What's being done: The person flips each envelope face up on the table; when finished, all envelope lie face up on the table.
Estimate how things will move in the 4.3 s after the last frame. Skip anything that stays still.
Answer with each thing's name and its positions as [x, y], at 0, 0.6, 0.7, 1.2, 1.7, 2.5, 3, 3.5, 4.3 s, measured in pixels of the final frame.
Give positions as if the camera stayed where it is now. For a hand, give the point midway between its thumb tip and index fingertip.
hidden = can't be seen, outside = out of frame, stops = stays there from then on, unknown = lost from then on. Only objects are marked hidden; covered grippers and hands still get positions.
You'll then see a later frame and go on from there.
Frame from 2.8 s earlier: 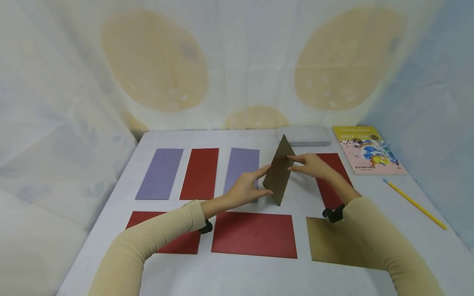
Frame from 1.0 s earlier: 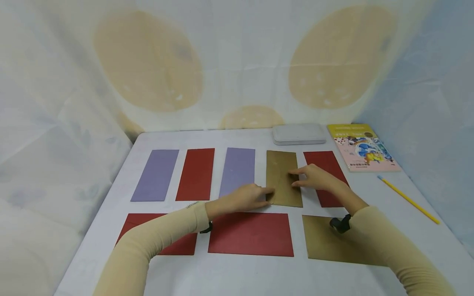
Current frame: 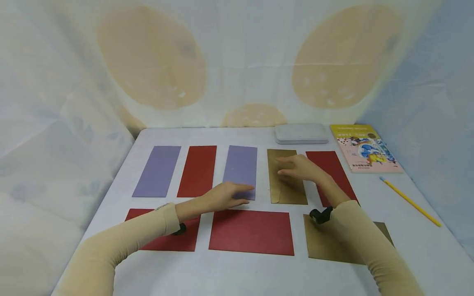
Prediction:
left hand: [252, 196] [230, 191] [231, 190] [233, 189] [233, 189] [237, 187] [236, 188] [231, 182] [225, 178]
right hand: [279, 166] [258, 152] [258, 150] [256, 150] [256, 147] [258, 137] [254, 134] [249, 134] [244, 134]

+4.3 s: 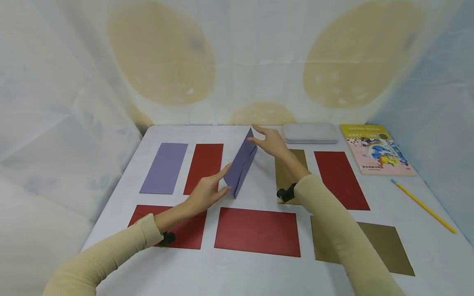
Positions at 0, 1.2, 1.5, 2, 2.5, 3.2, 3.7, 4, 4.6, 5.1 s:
lavender envelope: [241, 163] [245, 167] [245, 170] stops
left hand: [232, 177] [231, 183] [232, 186] [233, 189] [235, 196] [221, 193] [202, 190] [195, 190] [197, 185] [198, 184]
right hand: [252, 133] [253, 167] [254, 169] [255, 170] [259, 179] [257, 175] [240, 163] [229, 154] [220, 148] [221, 148]

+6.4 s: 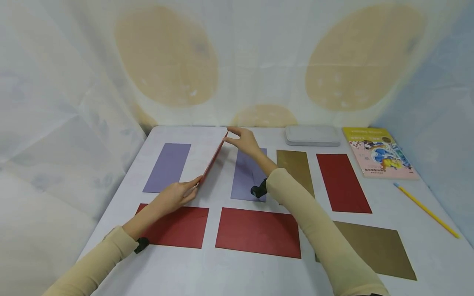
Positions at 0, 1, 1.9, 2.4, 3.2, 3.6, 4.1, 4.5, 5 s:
left hand: [200, 184] [202, 177] [191, 176] [189, 181] [192, 188] [197, 191] [193, 190] [176, 188] [157, 186]
right hand: [226, 133] [222, 132] [220, 154] [220, 165] [221, 168] [221, 176] [221, 175] [214, 172] [193, 170]

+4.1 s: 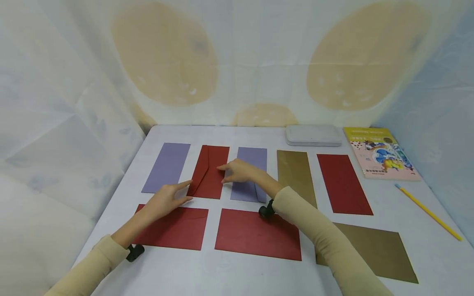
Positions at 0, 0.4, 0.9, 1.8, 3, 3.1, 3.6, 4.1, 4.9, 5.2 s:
left hand: [193, 190] [176, 189] [156, 187] [157, 184] [160, 184] [159, 184] [163, 183] [168, 185] [165, 179] [163, 179]
right hand: [221, 176] [214, 173] [193, 171] [175, 178] [177, 165] [177, 163] [175, 157] [174, 153] [168, 152] [166, 151]

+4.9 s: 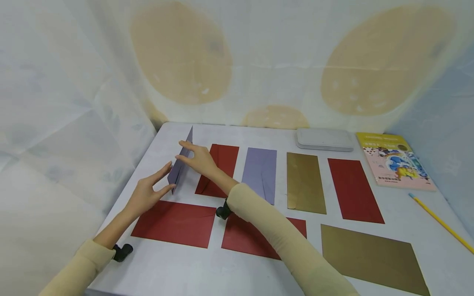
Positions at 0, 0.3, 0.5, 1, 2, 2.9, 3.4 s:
left hand: [175, 176] [173, 176] [170, 174] [161, 173] [157, 175] [163, 179] [166, 182]
right hand: [179, 149] [177, 149] [178, 150] [180, 159] [185, 185] stops

